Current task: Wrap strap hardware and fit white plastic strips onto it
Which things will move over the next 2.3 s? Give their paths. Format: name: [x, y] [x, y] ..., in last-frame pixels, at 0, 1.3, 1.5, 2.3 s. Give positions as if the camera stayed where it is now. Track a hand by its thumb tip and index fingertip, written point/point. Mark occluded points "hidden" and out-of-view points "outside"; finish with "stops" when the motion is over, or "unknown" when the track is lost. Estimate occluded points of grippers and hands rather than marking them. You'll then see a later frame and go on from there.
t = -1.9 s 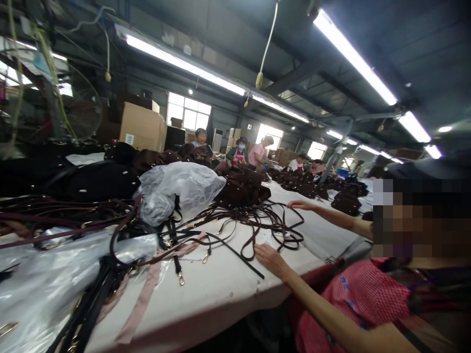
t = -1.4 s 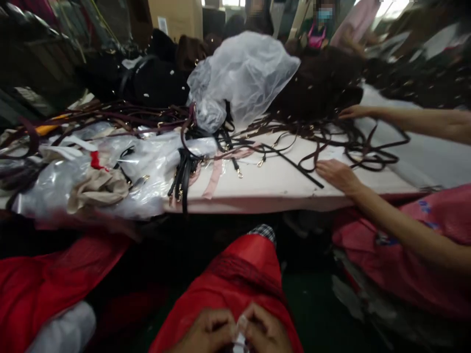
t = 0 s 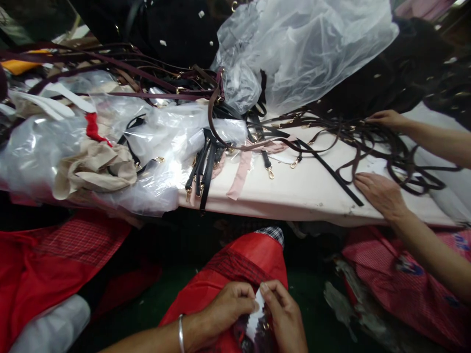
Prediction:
coiled dark strap in clear wrap: [254, 335] [287, 345] outside outside
white serrated plastic strip: [255, 314] [289, 320] [294, 332] [303, 323]
left hand: [258, 311]/[253, 309] [298, 324]/[292, 328] [305, 347]/[304, 349] outside/[304, 345]
right hand: [262, 285]/[262, 301] [299, 294]/[291, 304] [302, 302]/[295, 313] [309, 295]/[300, 304]

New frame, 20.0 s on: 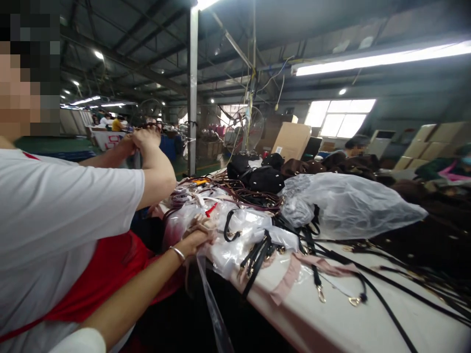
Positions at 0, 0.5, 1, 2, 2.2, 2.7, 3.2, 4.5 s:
black strap with gold clasp: [254, 270] [254, 270] [254, 270] [264, 257] [264, 258] [263, 258] [262, 257] [265, 265]

